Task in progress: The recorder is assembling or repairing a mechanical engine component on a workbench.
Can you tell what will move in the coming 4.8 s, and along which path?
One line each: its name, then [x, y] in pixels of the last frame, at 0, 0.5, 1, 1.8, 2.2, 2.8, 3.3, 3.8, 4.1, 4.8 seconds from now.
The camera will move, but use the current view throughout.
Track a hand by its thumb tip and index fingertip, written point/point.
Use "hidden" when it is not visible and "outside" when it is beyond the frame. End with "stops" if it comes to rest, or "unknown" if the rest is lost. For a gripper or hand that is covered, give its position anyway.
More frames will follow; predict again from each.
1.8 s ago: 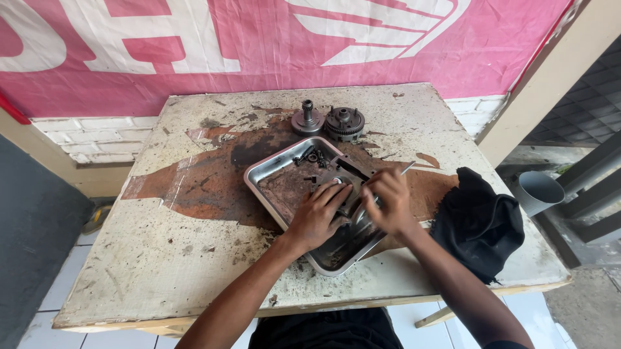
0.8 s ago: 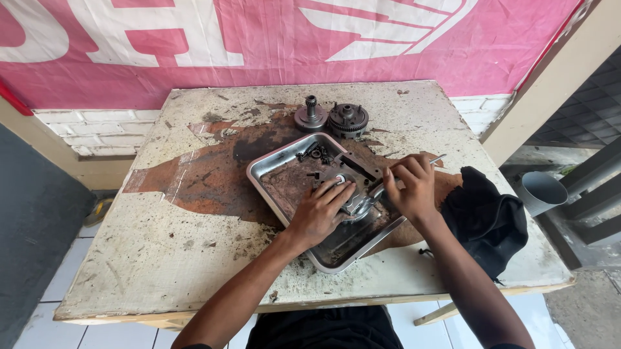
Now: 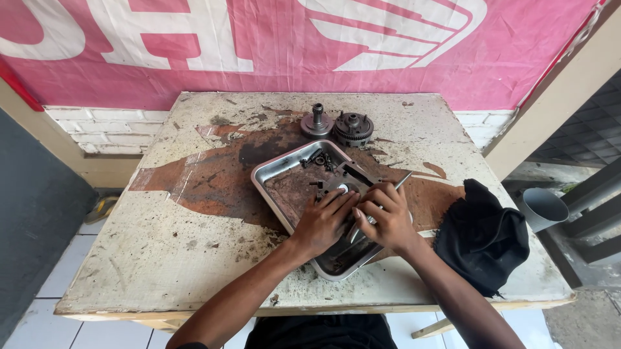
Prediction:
long slim metal hand tool: [379, 205] [381, 202] [386, 198] [388, 185] [380, 202] [372, 195] [369, 205] [372, 207] [385, 190] [386, 195]
right hand: [355, 209]/[361, 212] [358, 203]/[364, 207] [359, 202]/[366, 207] [362, 200]/[371, 195] [356, 210]/[368, 214] [349, 200]/[360, 202] [347, 203]/[360, 212] [351, 204]/[362, 212] [370, 184]/[378, 193] [367, 190]/[377, 199]

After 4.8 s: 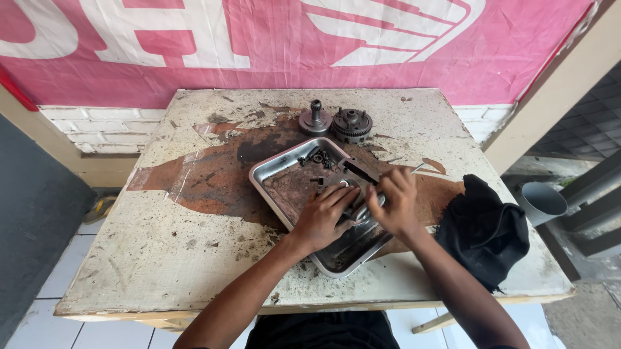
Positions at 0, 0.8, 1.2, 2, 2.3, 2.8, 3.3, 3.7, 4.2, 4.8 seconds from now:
long slim metal hand tool: [388, 191] [376, 201] [381, 201] [391, 184] [374, 201] [378, 197] [384, 190] [387, 188] stops
right hand: [369, 186]/[379, 195] [355, 199]/[366, 205] [360, 196]/[370, 203] [376, 177]/[381, 186] [353, 198]/[362, 204] [358, 193]/[367, 198] [365, 187]/[374, 194] [369, 182]/[380, 188] [370, 180]/[381, 187] [374, 179]/[382, 186]

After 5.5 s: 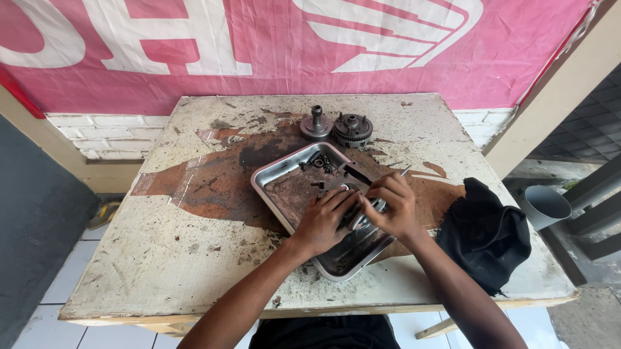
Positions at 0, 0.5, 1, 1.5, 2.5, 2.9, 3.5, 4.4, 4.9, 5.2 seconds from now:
right hand: [359, 196]/[366, 198] [363, 189]/[371, 193] [369, 186]/[376, 190] [364, 190]/[373, 195] [361, 192]/[369, 194] [357, 197]/[366, 199] [361, 191]/[369, 194] [359, 195]/[367, 198] [357, 199]/[361, 201] [356, 201]/[362, 202]

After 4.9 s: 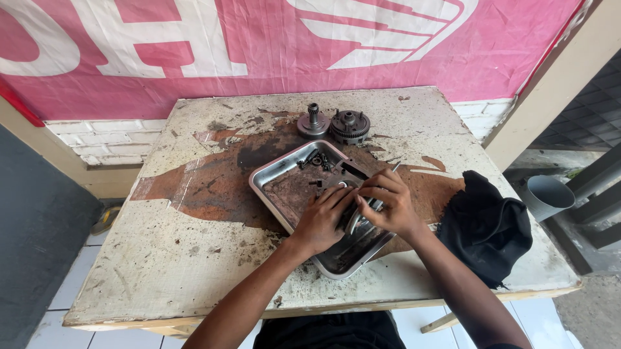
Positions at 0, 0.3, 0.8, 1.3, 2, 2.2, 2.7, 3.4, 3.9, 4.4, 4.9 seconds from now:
long slim metal hand tool: [374, 198] [373, 200] [377, 197] [386, 190] [372, 205] [407, 183] [382, 195] [396, 183] [387, 188] [383, 192] [388, 187]
right hand: [356, 197]/[360, 199] [355, 199]/[361, 200] [360, 196]/[364, 197] [371, 190]/[374, 195] [355, 207]/[364, 210] [405, 166]/[408, 180] [365, 190]/[372, 197] [381, 171]/[387, 181] [368, 184]/[374, 188] [364, 188]/[371, 193] [370, 184]/[377, 190]

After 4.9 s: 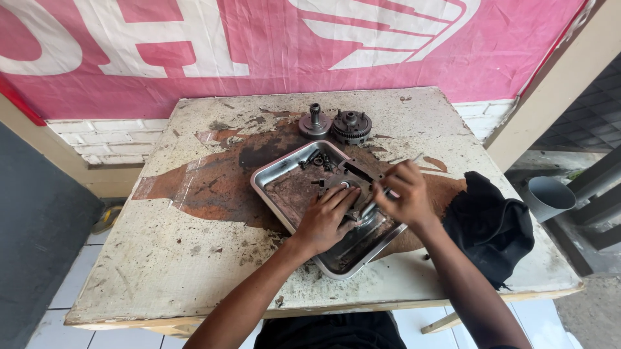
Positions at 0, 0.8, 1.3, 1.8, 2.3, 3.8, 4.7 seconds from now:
long slim metal hand tool: [390, 186] [386, 193] [393, 188] [390, 190] [391, 190] [377, 195] [396, 179]
right hand: [371, 183]/[379, 189] [366, 188]/[373, 192] [375, 183]/[380, 188] [371, 186]/[376, 190] [373, 184]/[380, 190] [357, 196]/[366, 201] [381, 170]/[392, 184]

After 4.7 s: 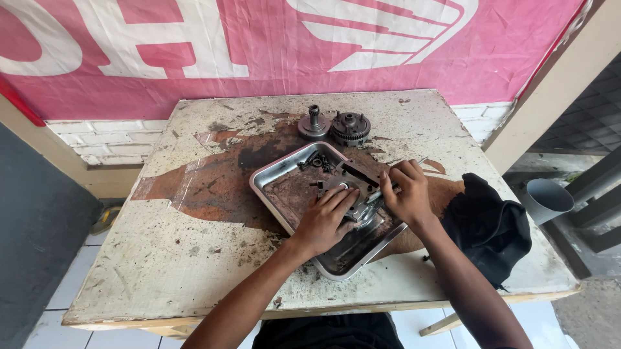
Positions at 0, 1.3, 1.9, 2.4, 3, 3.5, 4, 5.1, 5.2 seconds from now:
long slim metal hand tool: [396, 182] [376, 205] [373, 205] [379, 197] [389, 192] [394, 191] [392, 188] [389, 190] [377, 201]
right hand: [381, 173]/[392, 187] [359, 202]/[368, 211] [354, 201]/[365, 213] [360, 194]/[370, 203] [370, 186]/[379, 196] [376, 186]/[382, 195] [379, 181]/[385, 192] [375, 185]/[380, 195] [358, 198]/[369, 206]

